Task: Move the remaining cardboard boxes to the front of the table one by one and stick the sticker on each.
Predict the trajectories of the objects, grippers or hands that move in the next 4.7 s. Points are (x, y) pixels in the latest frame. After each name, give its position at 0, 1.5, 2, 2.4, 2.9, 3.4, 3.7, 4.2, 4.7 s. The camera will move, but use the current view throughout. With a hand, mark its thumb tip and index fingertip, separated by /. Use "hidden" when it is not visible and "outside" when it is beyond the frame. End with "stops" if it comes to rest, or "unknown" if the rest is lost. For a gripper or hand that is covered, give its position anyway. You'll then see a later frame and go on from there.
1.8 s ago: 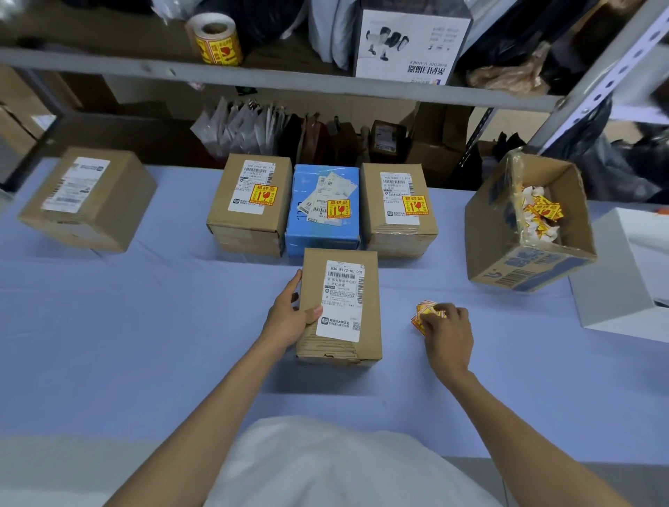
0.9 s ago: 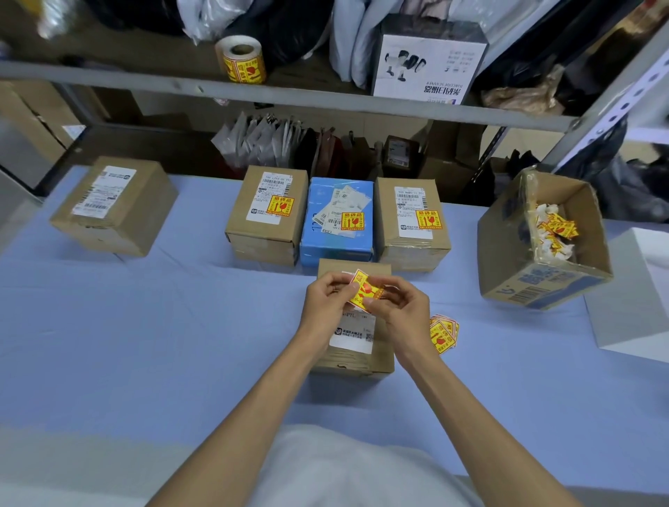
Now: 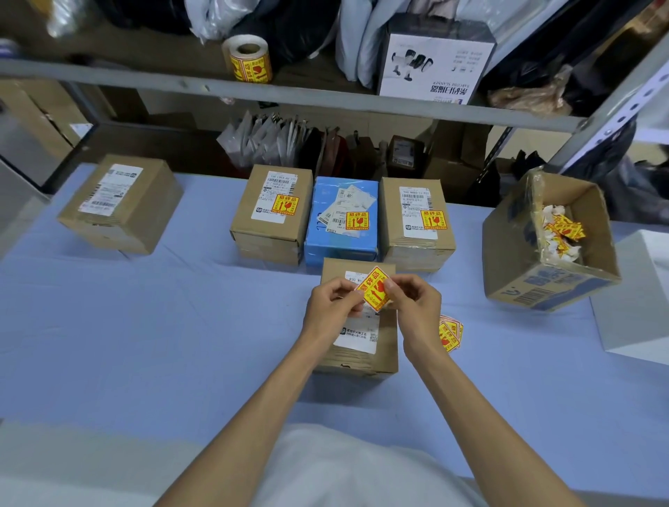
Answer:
yellow and red fragile sticker: (374, 290) (362, 304) (362, 301) (363, 299) (378, 279) (375, 281) (375, 283) (383, 290) (378, 268)
left hand: (361, 290)/(362, 291) (359, 291)/(363, 295) (363, 280)/(361, 294) (365, 280)/(356, 290) (327, 273)/(332, 272) (335, 258)/(339, 273) (337, 251)/(348, 276) (386, 285)/(380, 275) (368, 266)/(369, 266)
right hand: (387, 280)/(385, 280) (365, 291)/(364, 289) (367, 287)/(359, 292) (367, 286)/(361, 289) (399, 275)/(391, 276) (396, 277)/(389, 277) (396, 277)/(389, 279) (394, 283)/(387, 287) (397, 274)/(392, 274)

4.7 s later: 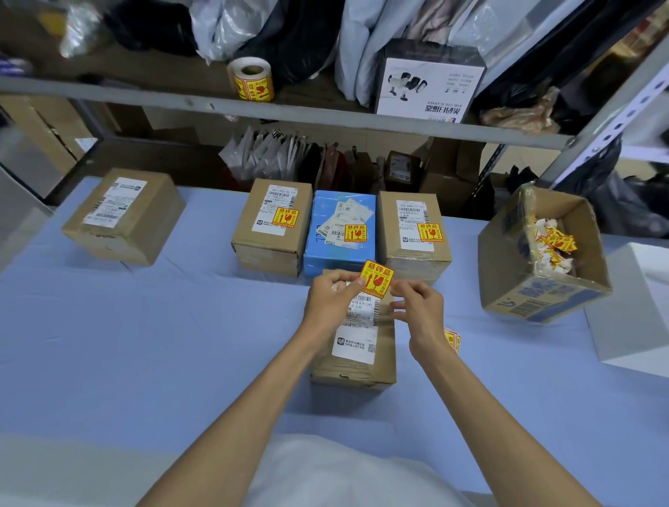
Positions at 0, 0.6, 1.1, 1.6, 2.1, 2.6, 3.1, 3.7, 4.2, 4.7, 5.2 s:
yellow and red fragile sticker: (375, 279) (374, 282) (379, 280) (377, 300) (373, 323) (377, 322) (374, 331) stops
left hand: (366, 278)/(366, 277) (338, 273)/(358, 279) (314, 293)/(332, 279) (358, 292)/(353, 292) (361, 312)/(356, 306) (365, 318)/(360, 316) (360, 327)/(345, 315) (360, 332)/(347, 320) (345, 321)/(347, 317) (374, 336)/(364, 315) (357, 297)/(355, 282)
right hand: (394, 285)/(389, 286) (382, 283)/(383, 288) (387, 282)/(392, 287) (384, 302)/(391, 307) (383, 322)/(389, 327) (389, 322)/(394, 325) (386, 333)/(406, 322) (388, 335)/(401, 329) (404, 327)/(396, 315) (373, 334)/(382, 319) (369, 302)/(366, 284)

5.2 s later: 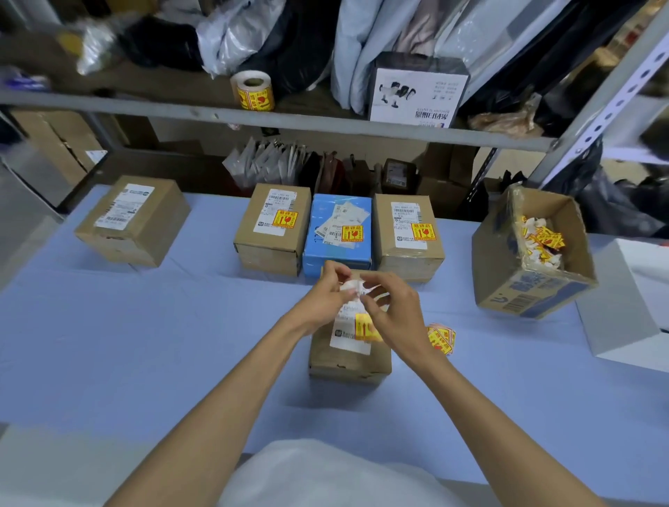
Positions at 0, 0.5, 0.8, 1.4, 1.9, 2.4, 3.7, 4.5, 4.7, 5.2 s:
brown cardboard box with shipping label: (350, 328) (350, 328) (350, 328) (350, 328) (350, 328) (350, 328) (343, 327) (178, 274) (188, 238) (219, 220)
yellow and red fragile sticker: (367, 327) (367, 327) (367, 327) (367, 327) (367, 327) (367, 327) (359, 328) (185, 267) (190, 229) (217, 217)
white sticker backing paper: (355, 287) (384, 241) (389, 237) (386, 244) (424, 243) (542, 235) hidden hidden hidden hidden
left hand: (353, 290)/(350, 276) (382, 243)/(388, 232) (389, 236)/(392, 230) (389, 234)/(393, 238) (408, 261)/(422, 248) (481, 232)/(490, 224) (338, 323)/(314, 307) (151, 275)/(140, 266) (159, 238)/(151, 227) (188, 221)/(186, 208)
right hand: (363, 294)/(360, 277) (385, 239)/(387, 238) (392, 236)/(390, 235) (389, 238)/(386, 234) (420, 250)/(417, 247) (537, 234)/(536, 232) (363, 330)/(377, 306) (191, 269)/(196, 265) (194, 231)/(198, 229) (222, 222)/(225, 222)

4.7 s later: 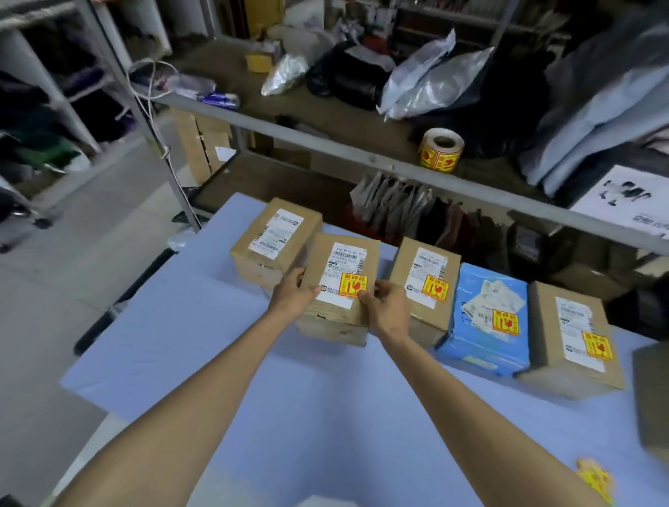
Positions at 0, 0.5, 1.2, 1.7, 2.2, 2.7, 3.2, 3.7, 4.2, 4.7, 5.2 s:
brown cardboard box with shipping label: (339, 287) (357, 264) (352, 262) (353, 269) stops
brown cardboard box with shipping label: (276, 241) (276, 241) (277, 245) (270, 267) (278, 344) (420, 398) (495, 450) (497, 453) (500, 456) (501, 456) (506, 459)
yellow and red fragile sticker: (352, 285) (365, 267) stops
left hand: (321, 288)/(310, 270) (336, 264)/(332, 247) (287, 226)/(274, 206) (268, 258)/(242, 248) (268, 357)/(250, 321) (421, 420)/(391, 366) (496, 465)/(482, 417) (487, 463)/(468, 405) (484, 461)/(466, 407) (485, 463)/(472, 410) (488, 464)/(472, 408)
right hand: (361, 292)/(362, 288) (373, 276)/(374, 276) (315, 255)/(318, 239) (266, 280)/(295, 257) (283, 360)/(306, 319) (442, 425)/(464, 383) (530, 476)/(550, 442) (530, 480)/(549, 445) (533, 482)/(551, 448) (589, 476)/(609, 472) (594, 493)/(610, 497)

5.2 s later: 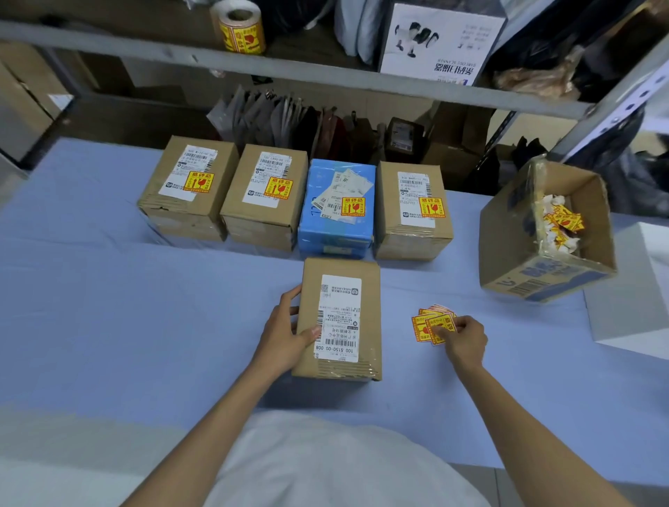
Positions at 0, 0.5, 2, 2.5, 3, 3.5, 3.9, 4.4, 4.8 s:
yellow and red fragile sticker: (441, 326) (359, 298) (343, 298) (333, 309) stops
left hand: (320, 327)/(305, 284) (343, 282)/(343, 266) (327, 297)/(331, 301) (330, 297)/(336, 300) (332, 298)/(335, 302) (331, 300)/(334, 303) (333, 294)/(336, 302) stops
right hand: (434, 329)/(448, 329) (349, 303)/(363, 285) (353, 291)/(363, 278) (333, 293)/(332, 300) (338, 294)/(332, 302) (342, 289)/(333, 303) (338, 292)/(333, 300) stops

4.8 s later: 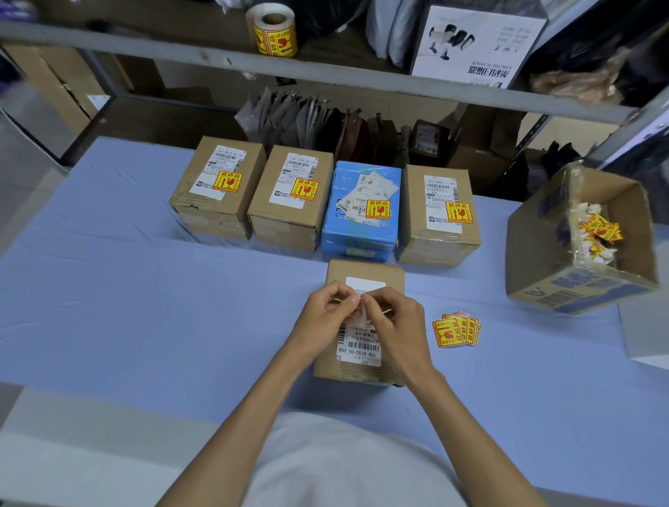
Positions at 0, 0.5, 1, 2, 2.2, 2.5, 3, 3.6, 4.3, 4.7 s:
yellow and red fragile sticker: (361, 312) (361, 312) (365, 311) (369, 295) (373, 299) (368, 297) (369, 290) (367, 287) (372, 300) (371, 292)
white sticker backing paper: hidden hidden hidden (355, 293) (354, 293) (340, 292) hidden hidden hidden hidden
left hand: (355, 296)/(360, 302) (359, 300)/(360, 305) (361, 297)/(361, 304) (373, 285)/(368, 294) (360, 291)/(364, 291) (335, 290)/(341, 285) (323, 271)/(336, 289) (328, 271)/(329, 296) (377, 300)/(371, 295) (360, 291)/(359, 292)
right hand: (365, 295)/(356, 300) (367, 296)/(360, 304) (371, 295)/(364, 305) (370, 290)/(364, 295) (377, 292)/(371, 295) (381, 290)/(375, 294) (385, 282)/(378, 287) (384, 282)/(378, 288) (384, 292)/(380, 303) (396, 289)/(383, 293)

